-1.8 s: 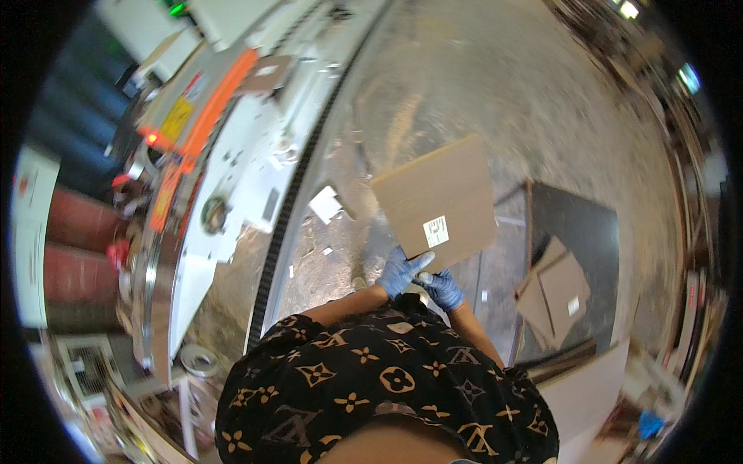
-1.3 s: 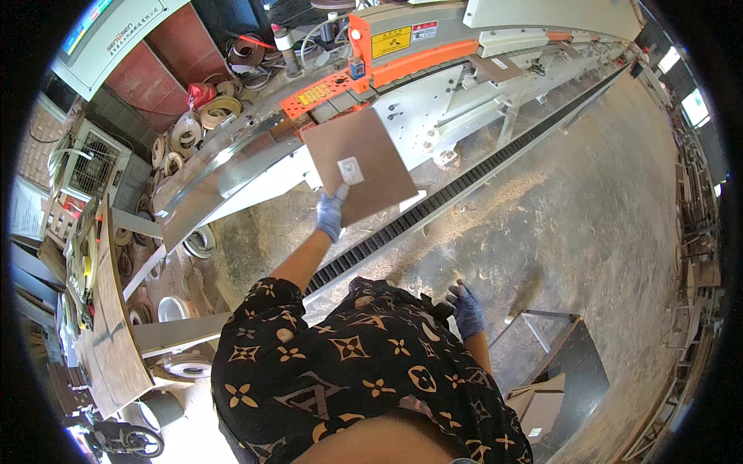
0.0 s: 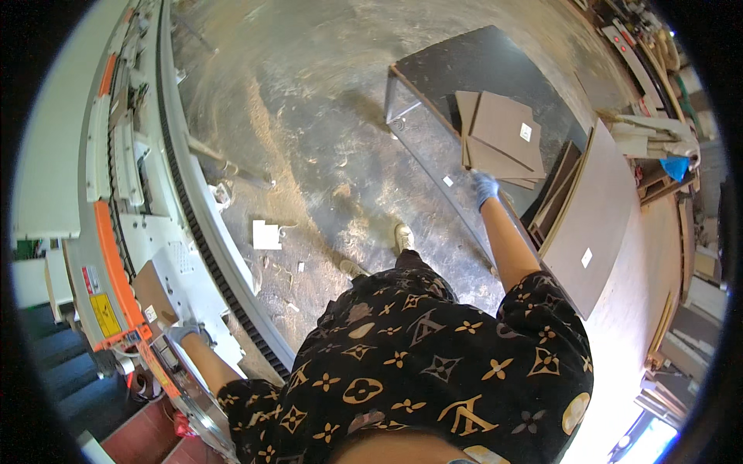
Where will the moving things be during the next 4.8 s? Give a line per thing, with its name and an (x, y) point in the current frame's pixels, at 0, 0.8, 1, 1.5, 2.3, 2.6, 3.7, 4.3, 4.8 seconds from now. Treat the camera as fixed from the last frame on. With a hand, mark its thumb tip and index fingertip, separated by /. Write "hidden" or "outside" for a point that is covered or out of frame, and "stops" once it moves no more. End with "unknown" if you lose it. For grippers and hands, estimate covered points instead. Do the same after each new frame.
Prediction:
small brown rectangular panel with label: (153, 296) (135, 195) (135, 195) (135, 195) (135, 195) (135, 195) hidden hidden hidden
small brown rectangular panel with label: (506, 130) (500, 138) (502, 140) (364, 177) (191, 371) (184, 363) (102, 199) stops
plain notched brown panel: (488, 158) (488, 158) (488, 158) (488, 158) (488, 158) (488, 158) (498, 138) (486, 176) (314, 262)
left hand: (159, 326)/(168, 319) (236, 246)/(223, 243) (268, 227)/(247, 219) (340, 225)/(323, 205) (209, 372)/(212, 365) (196, 366)/(199, 360) (258, 279)/(247, 277) (440, 208)/(437, 204) (314, 326)/(311, 304)
right hand: (468, 169)/(471, 169) (484, 175)/(486, 180) (493, 177)/(491, 177) (415, 133)/(408, 134) (305, 212)/(304, 209) (314, 209)/(313, 209) (480, 168)/(473, 172) (450, 229)/(441, 231) (384, 205)/(376, 196)

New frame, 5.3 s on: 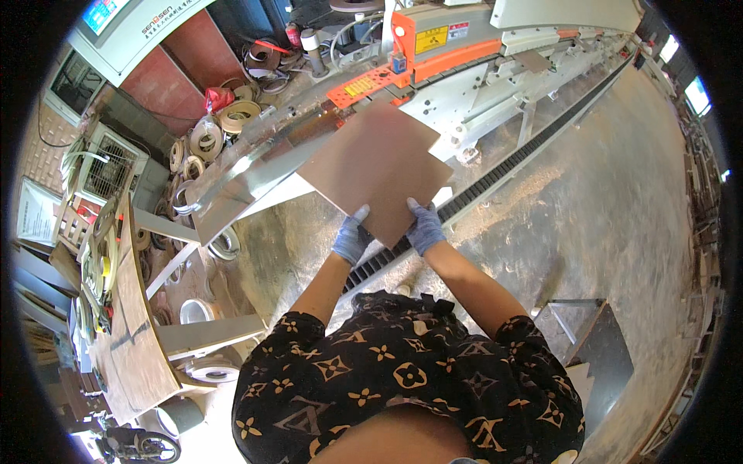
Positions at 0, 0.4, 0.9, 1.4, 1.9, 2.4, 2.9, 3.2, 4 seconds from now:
plain notched brown panel: (377, 168) (354, 136) (394, 125) (540, 69) stops
notched brown panel with label: (578, 380) (578, 380) (578, 380) (578, 380) (574, 399) (570, 391) (555, 332) (507, 241) (374, 136)
left hand: (363, 204)/(368, 198) (332, 161)/(338, 163) (362, 134)/(376, 138) (410, 147)/(406, 142) (464, 252)/(466, 237) (525, 373)/(525, 369) (510, 305)/(508, 306) (456, 244)/(457, 235) (341, 150)/(347, 153)
right hand: (411, 200)/(418, 191) (394, 185)/(388, 181) (505, 283)/(500, 275) (525, 388)/(521, 386) (539, 386)/(547, 384) (520, 381)/(534, 384) (548, 356)/(546, 351) (518, 275)/(515, 265) (474, 255)/(468, 249)

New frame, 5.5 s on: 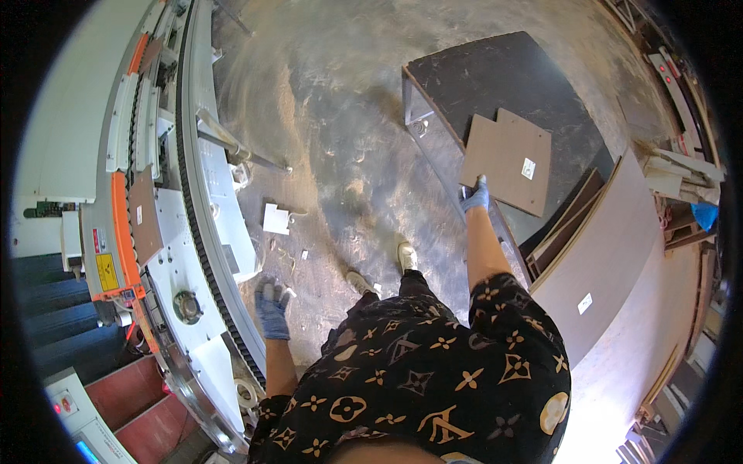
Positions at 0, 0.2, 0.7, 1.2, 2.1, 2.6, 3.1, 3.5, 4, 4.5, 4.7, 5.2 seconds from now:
notched brown panel with label: (507, 160) (483, 164) (311, 245) (198, 366) (170, 338) (160, 285) (123, 238) stops
large brown board with label: (598, 258) (598, 258) (598, 258) (598, 258) (598, 258) (598, 258) (600, 288) (613, 306) (542, 380) (333, 450) outside outside
left hand: (270, 286)/(265, 278) (348, 266)/(340, 247) (305, 285)/(304, 262) (234, 352)/(232, 338) (195, 327)/(198, 320) (172, 293)/(179, 284) (454, 283)/(454, 267) (525, 276)/(519, 272) (442, 384)/(443, 367) (352, 454)/(350, 445) outside/(339, 460) (308, 453)/(301, 444)
right hand: (482, 175)/(475, 177) (460, 186)/(452, 185) (392, 237)/(379, 234) (244, 309)/(239, 302) (268, 299)/(263, 297) (421, 280)/(421, 270) (566, 344)/(572, 347) (565, 344)/(574, 343) (572, 333)/(560, 324) (437, 296)/(429, 287) (347, 322)/(342, 318) (281, 416)/(279, 399)

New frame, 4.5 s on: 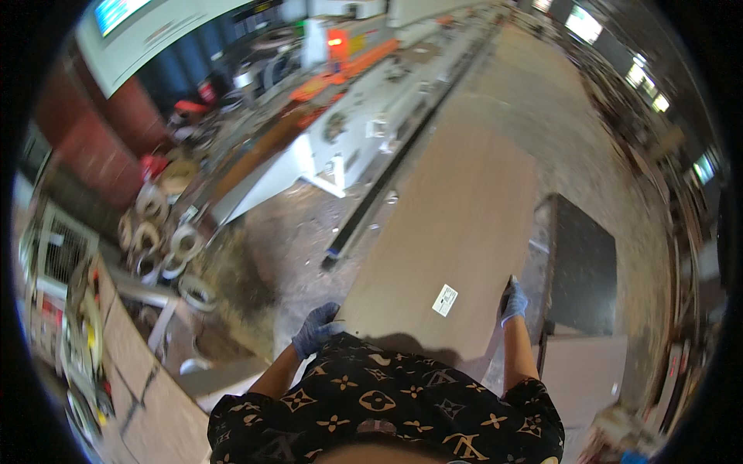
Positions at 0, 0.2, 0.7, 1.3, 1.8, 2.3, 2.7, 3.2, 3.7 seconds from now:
large brown board with label: (447, 244) (362, 210) (242, 199) (251, 165) (322, 132) (567, 157) stops
large brown board with corner label: (584, 377) (584, 377) (584, 377) (584, 377) (584, 377) (582, 375) (576, 385) (561, 381) (523, 346)
left hand: (346, 326)/(344, 321) (295, 331)/(298, 329) (258, 297)/(256, 286) (229, 264)/(243, 259) (254, 215)/(270, 212) (308, 261)/(313, 264) (376, 295)/(383, 294) (474, 350)/(479, 349) (472, 322)/(466, 311)
right hand: (513, 278)/(507, 275) (464, 234)/(456, 234) (340, 224)/(349, 219) (308, 192)/(312, 197) (352, 166)/(350, 168) (540, 398)/(548, 410) (538, 417)/(533, 426) (508, 408)/(498, 411) (531, 404)/(525, 391)

